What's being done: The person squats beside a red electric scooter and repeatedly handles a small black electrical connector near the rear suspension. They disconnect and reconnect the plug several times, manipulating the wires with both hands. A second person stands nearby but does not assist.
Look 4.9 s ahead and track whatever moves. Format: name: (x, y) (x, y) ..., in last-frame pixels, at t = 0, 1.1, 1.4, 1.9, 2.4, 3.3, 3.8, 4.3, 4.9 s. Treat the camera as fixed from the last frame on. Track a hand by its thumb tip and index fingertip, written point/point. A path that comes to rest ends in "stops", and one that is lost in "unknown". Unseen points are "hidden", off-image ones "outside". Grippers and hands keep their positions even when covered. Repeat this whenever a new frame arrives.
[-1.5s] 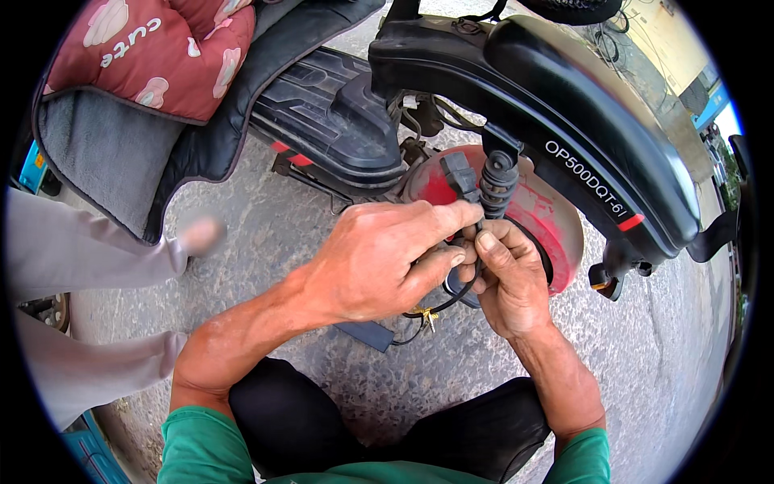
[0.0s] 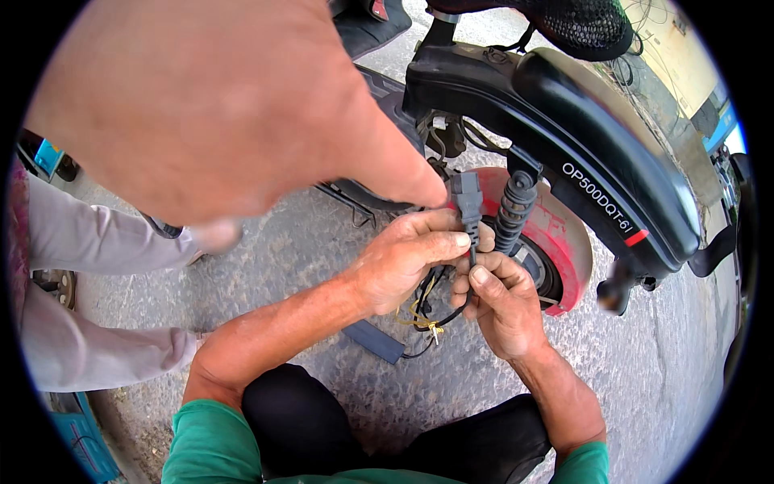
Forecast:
black charger plug with cable: (468, 198) (461, 215) (456, 228) stops
left hand: (462, 239)/(485, 242) (467, 254)/(475, 230) (451, 228)/(461, 213) (454, 220)/(465, 217) (459, 225)/(466, 213) (459, 221)/(464, 212) stops
right hand: (477, 269)/(460, 267) (499, 232)/(470, 236) (499, 231)/(474, 243) (495, 236)/(471, 265) (491, 234)/(472, 259) (490, 229)/(473, 258) (489, 230)/(472, 257) (486, 229)/(469, 260) (492, 234)/(470, 262)

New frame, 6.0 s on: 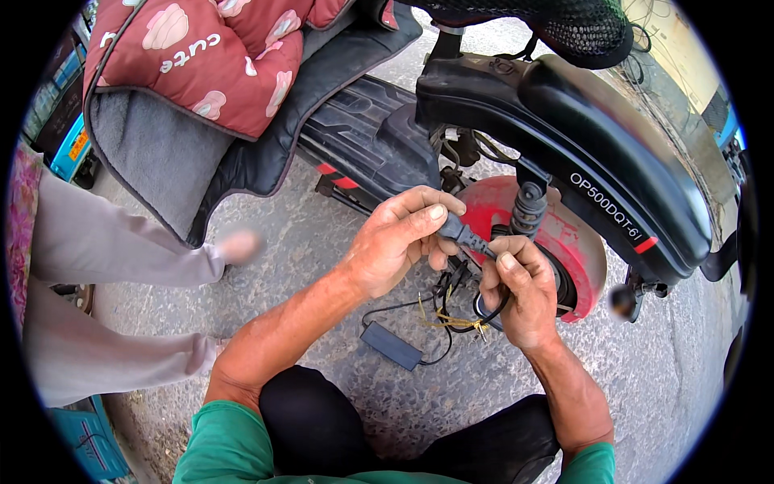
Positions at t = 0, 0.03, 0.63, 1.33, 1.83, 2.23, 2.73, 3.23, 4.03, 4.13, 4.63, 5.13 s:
black charger plug with cable: (458, 231) (458, 230) (465, 190) (479, 185) (472, 193) (474, 191) (473, 191) (472, 194) (471, 200) stops
left hand: (439, 205)/(457, 208) (438, 204)/(456, 207) (459, 244)/(470, 207) (482, 276)/(495, 235) (487, 279)/(494, 233) (489, 284)/(493, 231) (491, 287)/(495, 230) (485, 290)/(491, 228) (500, 450)/(506, 431) (499, 441)/(517, 424) (515, 421)/(532, 404) (516, 414)/(534, 399)
right hand: (503, 254)/(487, 251) (503, 255)/(488, 249) (506, 253)/(493, 243) (512, 252)/(501, 241) (507, 254)/(496, 243) (511, 252)/(498, 241) (509, 254)/(498, 244) (508, 254)/(497, 243) (504, 255)/(493, 248) stops

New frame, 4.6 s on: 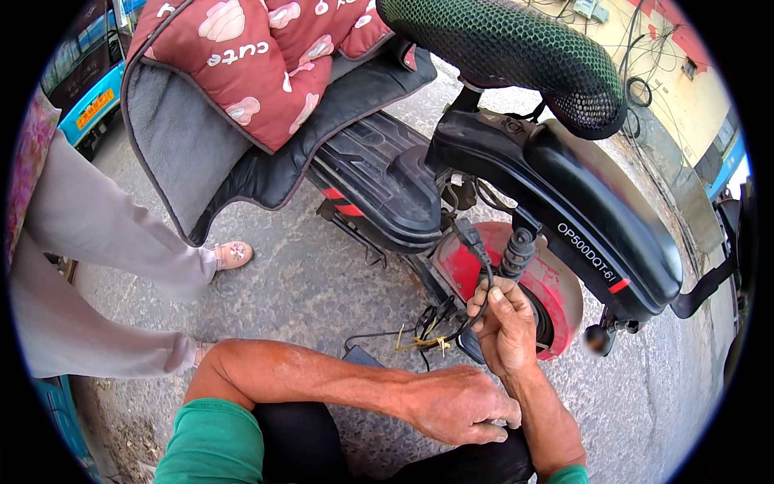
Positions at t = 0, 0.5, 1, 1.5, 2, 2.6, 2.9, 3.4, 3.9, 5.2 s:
black charger plug with cable: (469, 236) (466, 237) (463, 240) (459, 243) (461, 244) (458, 244) (458, 244) (456, 244) (457, 250) (444, 246)
left hand: (496, 435)/(512, 421) (498, 429)/(514, 417) (494, 427)/(509, 414) (491, 430)/(505, 416) (491, 428)/(504, 416) (490, 429)/(505, 416) (491, 429)/(505, 416) (488, 427)/(503, 414) (492, 411)/(505, 395) (491, 410)/(506, 396)
right hand: (494, 291)/(485, 282) (493, 291)/(483, 283) (490, 293)/(480, 288) (487, 296)/(478, 287) (490, 294)/(478, 288) (487, 294)/(478, 292) (487, 294)/(478, 292) (486, 295)/(476, 288) (480, 294)/(473, 287) (475, 294)/(469, 287)

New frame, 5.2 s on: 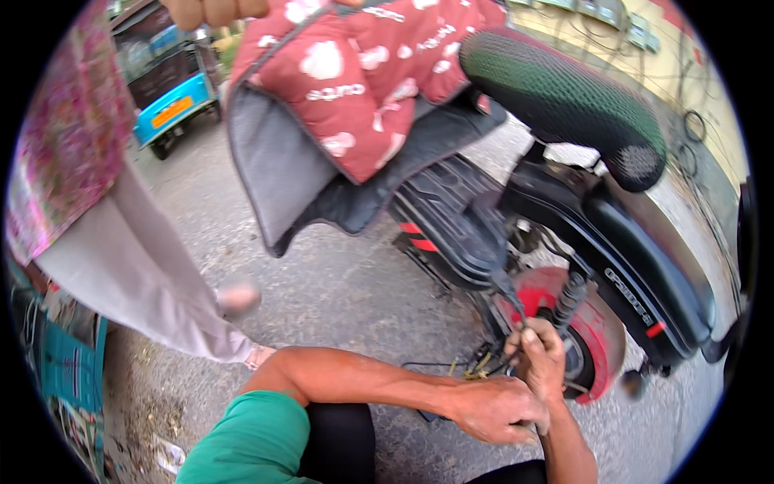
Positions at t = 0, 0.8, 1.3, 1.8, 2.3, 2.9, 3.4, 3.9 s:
black charger plug with cable: (504, 286) (498, 288) (511, 322) (486, 297) (480, 299) (477, 301) (478, 304) hidden
left hand: (522, 438)/(538, 428) (523, 442)/(535, 431) (549, 284)/(551, 266) (571, 200)/(563, 168) (568, 197)/(568, 172) (568, 198)/(564, 177) (571, 189)/(569, 167) (572, 176)/(573, 161)
right hand: (526, 332)/(522, 325) (521, 332)/(515, 326) (520, 331)/(512, 327) (509, 336)/(502, 331) (504, 335)/(496, 331) stops

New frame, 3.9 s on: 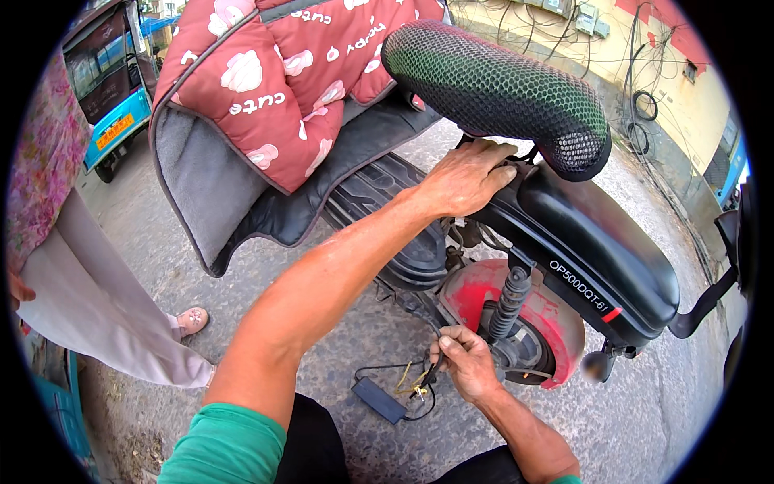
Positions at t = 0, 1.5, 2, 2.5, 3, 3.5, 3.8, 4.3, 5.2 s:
black charger plug with cable: hidden (409, 310) (408, 309) (411, 307) (399, 303) (381, 302) (377, 304) (385, 304) (386, 300)
left hand: (507, 168)/(508, 152) (477, 169)/(501, 161) (473, 174)/(503, 165) (478, 173)/(509, 163) (493, 181)/(502, 164) stops

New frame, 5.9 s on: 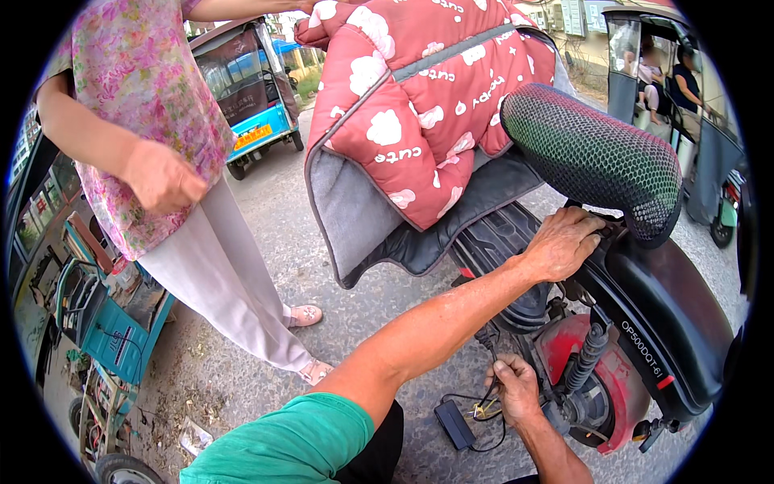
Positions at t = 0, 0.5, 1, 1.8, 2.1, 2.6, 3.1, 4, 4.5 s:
black charger plug with cable: (487, 335) (487, 339) (479, 342) (476, 343) (475, 343) (475, 344) (509, 325) (518, 323) (533, 329)
left hand: (594, 241)/(600, 223) (593, 240)/(599, 224) (588, 238)/(595, 222) (587, 238)/(595, 223) (588, 239)/(597, 221) (587, 237)/(596, 218) (539, 263)/(544, 249) (524, 336)/(529, 314) (532, 340)/(539, 304)
right hand: (497, 364)/(493, 360) (495, 366)/(491, 362) (490, 368)/(485, 365) (488, 368)/(483, 365) (488, 370)/(483, 366) (488, 370)/(483, 367) (518, 358)/(511, 354) (513, 353)/(500, 353) (532, 348)/(519, 351)

